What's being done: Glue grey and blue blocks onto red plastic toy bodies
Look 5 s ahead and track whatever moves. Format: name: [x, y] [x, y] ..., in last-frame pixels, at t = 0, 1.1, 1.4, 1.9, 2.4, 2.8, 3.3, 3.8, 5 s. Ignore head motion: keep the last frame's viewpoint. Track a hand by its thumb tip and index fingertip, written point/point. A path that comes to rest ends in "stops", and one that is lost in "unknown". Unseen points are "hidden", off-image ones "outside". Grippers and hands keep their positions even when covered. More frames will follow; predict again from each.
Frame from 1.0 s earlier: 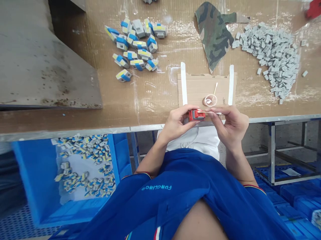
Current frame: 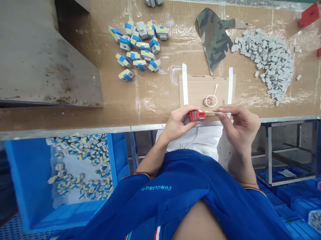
red plastic toy body: [197, 115] [132, 121] [136, 120] [169, 125] [185, 129] [190, 131] [188, 129] [190, 142] [180, 143]
grey, blue and yellow block: [126, 76] [131, 75] [152, 90] [196, 120] [211, 129] [199, 133] [193, 122] [194, 133] [185, 135]
cotton glue swab: [217, 113] hidden hidden hidden hidden [221, 104] stops
left hand: [200, 124]/[201, 111] [140, 128]/[134, 114] [143, 129]/[138, 110] [175, 137]/[174, 113] [187, 141]/[191, 119] [188, 138]/[198, 121] [187, 132]/[195, 120] [188, 154]/[194, 123] [173, 145]/[182, 116]
right hand: [216, 113]/[216, 113] [130, 80]/[128, 77] [151, 90]/[145, 78] [200, 126]/[193, 103] [215, 136]/[214, 123] [199, 140]/[203, 123] [188, 139]/[192, 111] [186, 149]/[197, 124] [168, 154]/[178, 128]

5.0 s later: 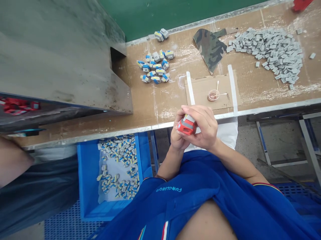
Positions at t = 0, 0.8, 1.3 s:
red plastic toy body: [186, 127] [185, 126] [181, 119]
grey, blue and yellow block: [190, 120] [189, 118] [184, 110]
left hand: [180, 128]/[189, 110] [179, 124]/[189, 108] [176, 116]/[188, 106]
right hand: [176, 133]/[180, 110] [177, 135]/[184, 106] [172, 125]/[175, 102]

